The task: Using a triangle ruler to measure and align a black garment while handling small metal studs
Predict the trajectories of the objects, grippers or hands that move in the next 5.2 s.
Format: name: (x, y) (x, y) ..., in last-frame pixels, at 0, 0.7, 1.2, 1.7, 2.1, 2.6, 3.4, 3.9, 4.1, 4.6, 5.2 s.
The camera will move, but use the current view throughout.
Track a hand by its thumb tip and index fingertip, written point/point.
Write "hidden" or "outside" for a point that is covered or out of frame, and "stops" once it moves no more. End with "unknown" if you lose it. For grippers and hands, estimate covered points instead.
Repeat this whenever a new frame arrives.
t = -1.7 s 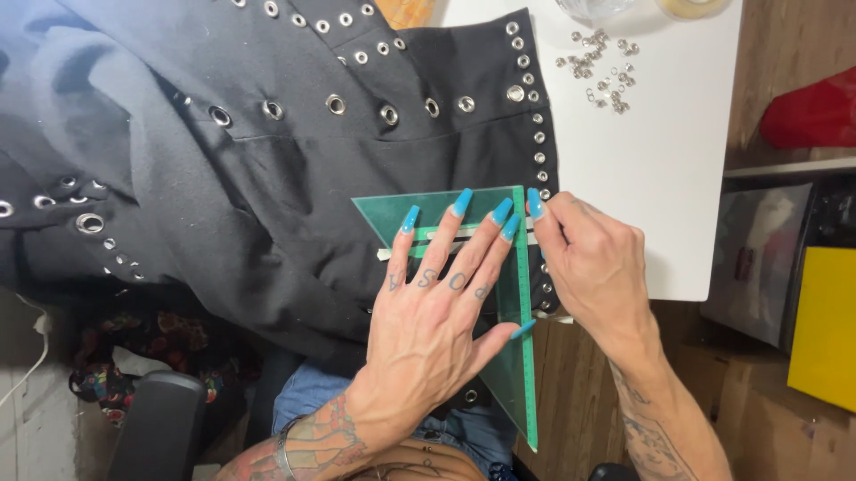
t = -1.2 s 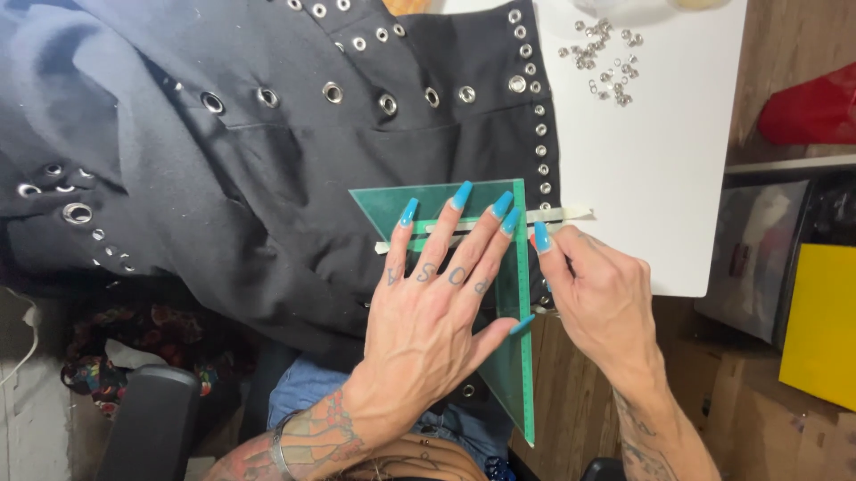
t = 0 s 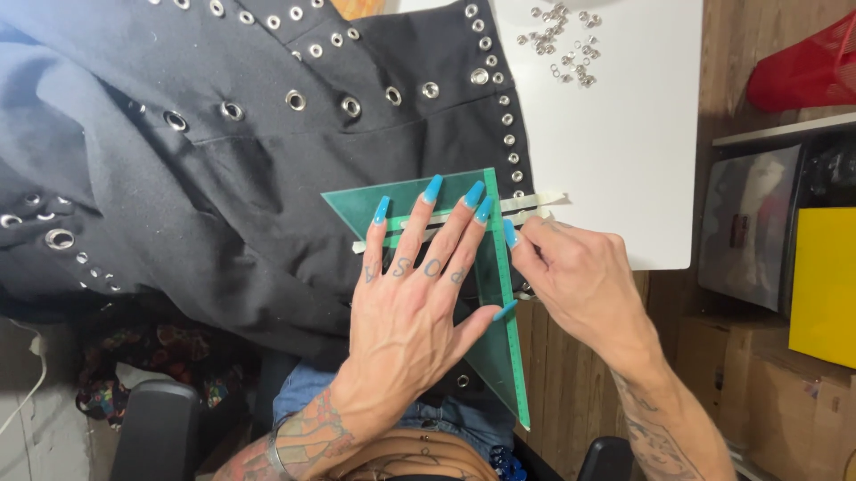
green transparent triangle ruler: (448, 263) (450, 268) (456, 263) (456, 264) (453, 265) (452, 268) (451, 266) (443, 270) (438, 271) (427, 273) (426, 273)
small red tailor's chalk: (522, 217) (557, 188) (554, 185) (553, 186) (553, 187) (551, 187) (551, 186) (541, 184) (497, 192) (481, 200) (485, 206)
left hand: (494, 313)/(480, 217) (496, 308)/(483, 218) (504, 303)/(488, 212) (504, 302)/(490, 211) (496, 304)/(490, 213) (495, 307)/(487, 215) (492, 308)/(484, 214) (484, 312)/(476, 218) (480, 315)/(472, 220) (472, 316)/(455, 222) (473, 316)/(456, 223)
right hand: (520, 235)/(546, 262) (574, 188)/(548, 209) (574, 186)/(548, 210) (570, 185)/(555, 219) (571, 187)/(554, 221) (571, 185)/(545, 210) (570, 185)/(545, 210) (559, 181)/(566, 223) (515, 191)/(546, 221) (495, 194)/(530, 222) (493, 201)/(536, 227)

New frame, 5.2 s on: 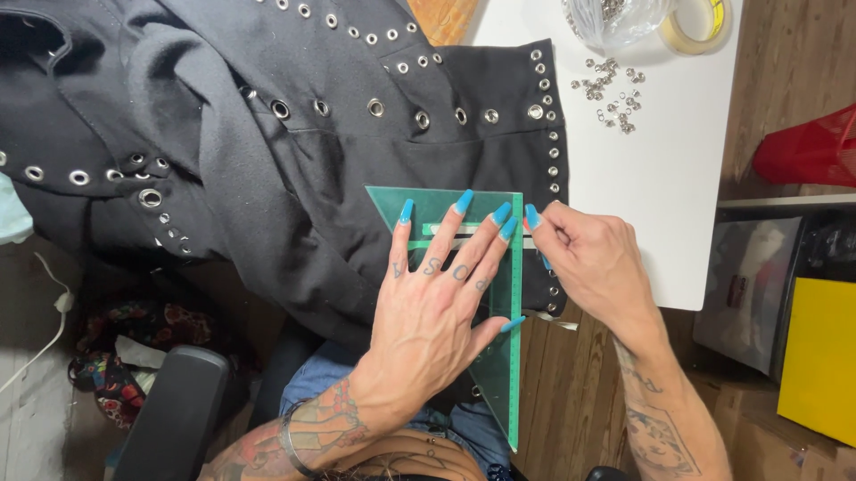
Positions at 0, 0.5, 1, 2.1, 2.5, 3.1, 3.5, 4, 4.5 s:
small red tailor's chalk: (527, 224) (526, 244) (529, 249) (561, 221) stops
left hand: (505, 323)/(505, 234) (503, 322)/(506, 234) (503, 324)/(505, 232) (510, 318)/(515, 231) (506, 316)/(512, 232) (516, 319)/(516, 229) (523, 320)/(518, 230) (518, 319)/(520, 230) (511, 320)/(517, 230)
right hand: (535, 221)/(573, 249) (540, 242)/(569, 279) (539, 246)/(573, 280) (574, 225)/(574, 256) (574, 223)/(579, 254) (571, 223)/(566, 247) (569, 220)/(587, 251) stops

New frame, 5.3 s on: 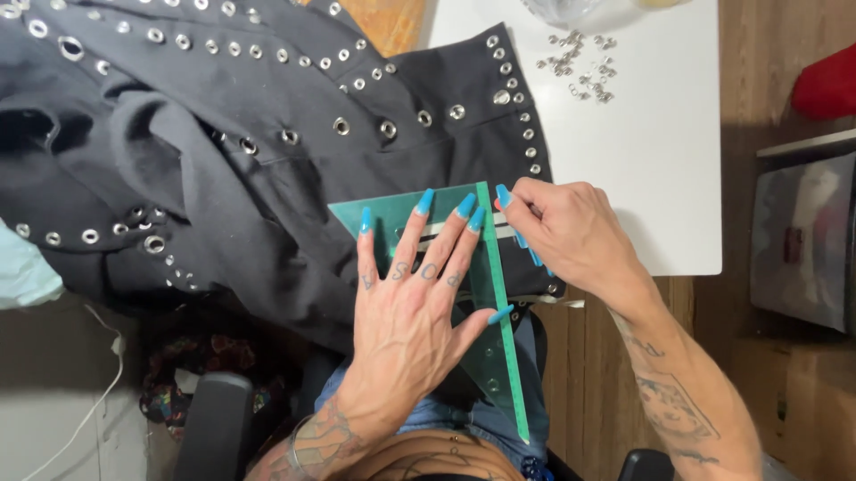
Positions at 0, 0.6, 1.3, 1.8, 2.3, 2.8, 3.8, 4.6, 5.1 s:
small red tailor's chalk: (498, 204) (494, 202) (498, 235) (509, 234) (519, 217) (524, 214) (528, 187) (541, 210) (541, 269)
right hand: (513, 197)/(548, 222) (507, 195)/(544, 219) (508, 229)/(552, 256) (519, 226)/(563, 253) (528, 214)/(564, 242) (532, 211)/(564, 241) (539, 189)/(508, 178) (558, 219)/(529, 181) (558, 272)/(529, 232)

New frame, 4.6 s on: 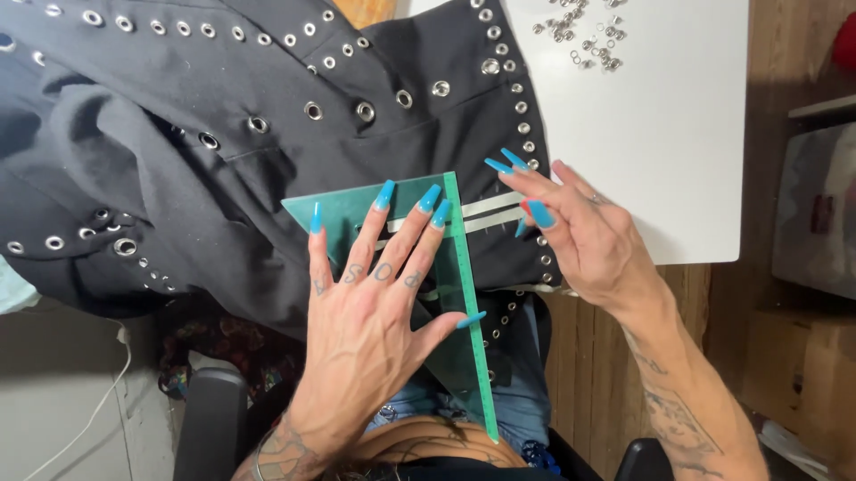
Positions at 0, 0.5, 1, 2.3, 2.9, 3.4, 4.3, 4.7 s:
green transparent triangle ruler: (412, 271) (413, 271) (415, 277) (411, 281) (401, 279) stops
small red tailor's chalk: (527, 208) (528, 273) (513, 278) (550, 242) (453, 200) (448, 207) (463, 235) (458, 240)
left hand: (462, 318)/(439, 224) (462, 319)/(439, 223) (466, 321)/(442, 226) (462, 324)/(434, 228) (454, 326)/(424, 226) (452, 324)/(417, 226) stops
right hand: (545, 220)/(515, 175) (545, 277)/(516, 231) (528, 267)/(500, 235) (567, 253)/(527, 234) (464, 195)/(507, 226) (470, 205)/(500, 229) (478, 228)/(519, 256) (468, 235)/(512, 262)

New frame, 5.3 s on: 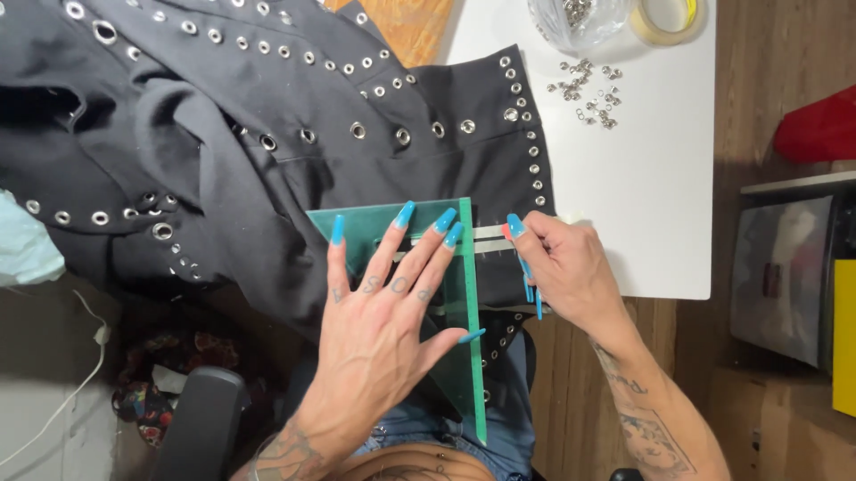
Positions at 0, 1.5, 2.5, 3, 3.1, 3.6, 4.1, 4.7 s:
green transparent triangle ruler: (421, 285) (427, 271) (424, 280) (417, 280) (417, 281) (418, 282) (416, 281) (412, 265)
small red tailor's chalk: (507, 230) (507, 308) (493, 210) (469, 223) (468, 218) (475, 246) (471, 260) (531, 212)
left hand: (461, 335)/(449, 239) (473, 317)/(457, 224) (474, 322)/(451, 227) (469, 324)/(445, 225) (468, 324)/(443, 227) (467, 325)/(444, 229) (463, 326)/(443, 230) (441, 318)/(416, 218)
right hand: (508, 225)/(549, 264) (511, 305)/(538, 330) (504, 210)/(541, 242) (478, 218)/(506, 251) (473, 215)/(506, 249) (493, 245)/(526, 270) (492, 261)/(522, 273) (544, 216)/(548, 255)

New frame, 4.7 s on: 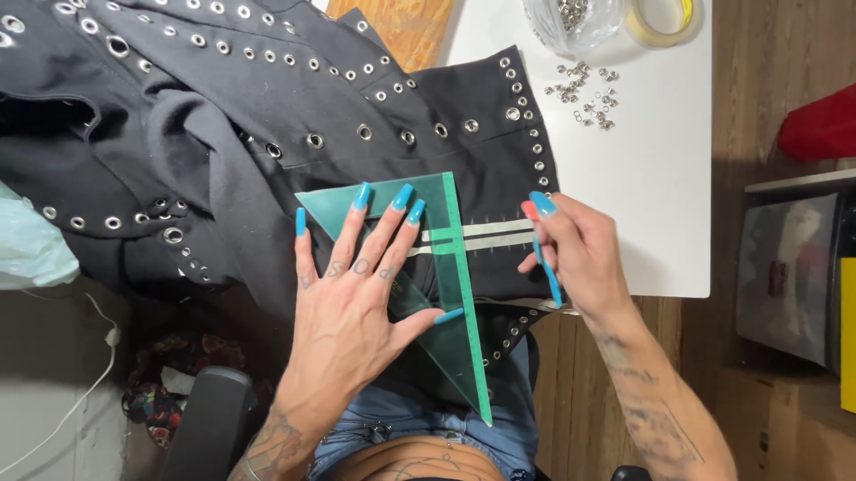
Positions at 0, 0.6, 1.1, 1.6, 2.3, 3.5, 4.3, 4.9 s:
green transparent triangle ruler: (413, 263) (410, 256) (359, 278) (368, 289) (526, 309) (528, 292) (521, 272) (522, 270)
small red tailor's chalk: (530, 210) (458, 387) (436, 428) (445, 424) (664, 270) (645, 239) (632, 214) (637, 207)
left hand: (443, 314)/(417, 217) (438, 316)/(416, 221) (406, 333)/(374, 248) (408, 325)/(381, 247) (462, 318)/(464, 341) (473, 309)/(492, 348) (464, 280)/(492, 319) (462, 277)/(487, 320)
right hand: (543, 214)/(546, 251) (473, 383)/(464, 418) (439, 425)/(441, 455) (446, 420)/(437, 430) (665, 269)/(669, 291) (650, 234)/(653, 261) (635, 213)/(646, 240) (647, 208)/(652, 238)

